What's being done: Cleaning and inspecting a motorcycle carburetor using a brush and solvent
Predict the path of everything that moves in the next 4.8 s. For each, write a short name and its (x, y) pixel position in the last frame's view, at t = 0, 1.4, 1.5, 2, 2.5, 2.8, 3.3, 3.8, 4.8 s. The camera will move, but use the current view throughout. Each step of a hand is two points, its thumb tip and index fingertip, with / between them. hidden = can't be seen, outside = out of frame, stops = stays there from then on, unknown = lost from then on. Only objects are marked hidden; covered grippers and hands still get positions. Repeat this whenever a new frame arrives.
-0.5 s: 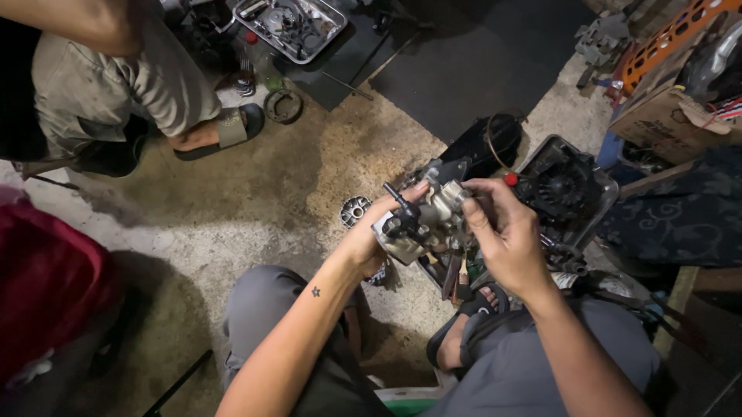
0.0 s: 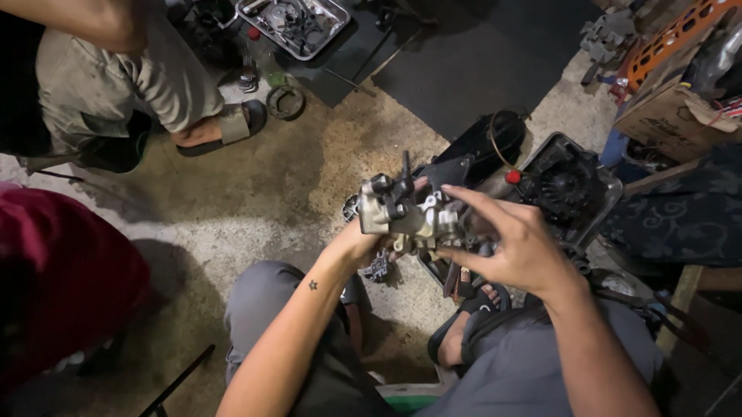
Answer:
silver metal carburetor: (412, 215) (414, 195) (409, 194) (422, 191) (431, 197) stops
left hand: (426, 190)/(430, 201) (382, 184)/(398, 189) (362, 182)/(384, 182) (389, 190)/(414, 178) (397, 191)/(421, 177) (395, 192)/(418, 180) (402, 191)/(420, 177) (398, 193)/(420, 180) (394, 196)/(415, 181)
right hand: (446, 257)/(448, 197) (413, 249)/(435, 196) (436, 247)/(443, 193) (451, 226)/(444, 215) (444, 234)/(439, 228) (446, 234)/(431, 224) (452, 238)/(432, 231) (446, 239)/(423, 233) (436, 243)/(417, 240)

